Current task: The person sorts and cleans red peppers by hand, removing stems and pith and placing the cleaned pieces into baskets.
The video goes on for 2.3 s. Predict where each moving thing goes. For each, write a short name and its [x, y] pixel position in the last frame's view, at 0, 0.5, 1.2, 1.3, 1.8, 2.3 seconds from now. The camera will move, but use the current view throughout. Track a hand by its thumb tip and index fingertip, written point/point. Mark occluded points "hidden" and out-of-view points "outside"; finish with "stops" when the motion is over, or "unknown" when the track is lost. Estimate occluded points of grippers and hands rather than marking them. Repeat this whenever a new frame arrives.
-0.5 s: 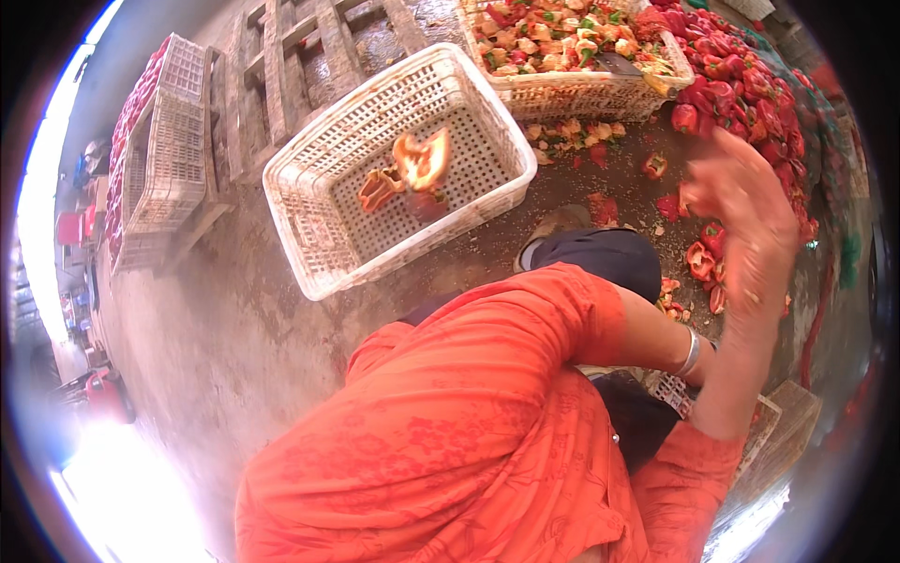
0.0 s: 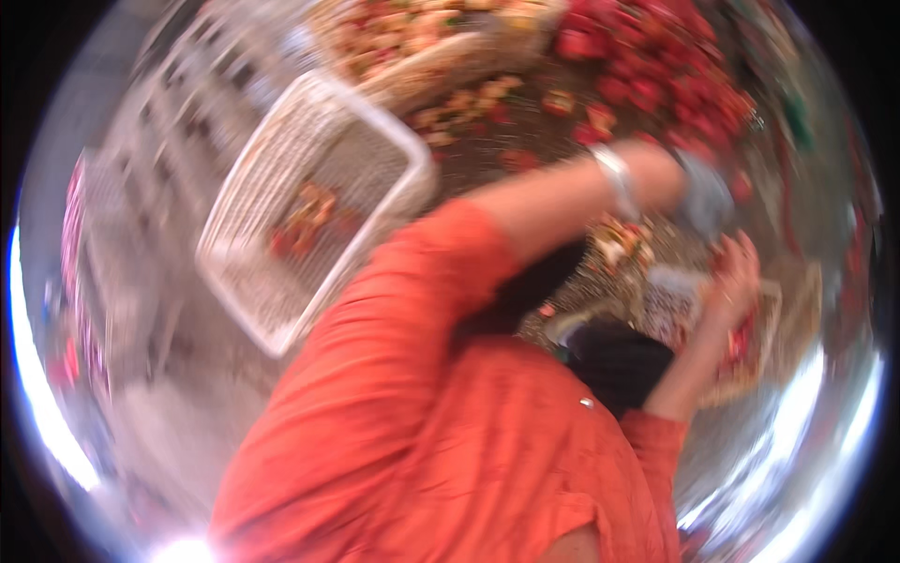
large red pepper: hidden hidden [620, 158] [605, 159] [613, 186] [612, 202]
red pepper half with pith: hidden [640, 183] [640, 183] [640, 183] [619, 195] [636, 195]
left hand: [698, 227]/[700, 215] [622, 166]/[622, 161] [622, 163]/[619, 154] [612, 159]/[609, 155] [630, 177]/[626, 180] [644, 192]/[629, 199]
right hand: [735, 242]/[741, 230] [685, 244]/[680, 235] [644, 235]/[643, 231] [646, 214]/[652, 206] [629, 190]/[632, 193] [637, 194]/[640, 207]

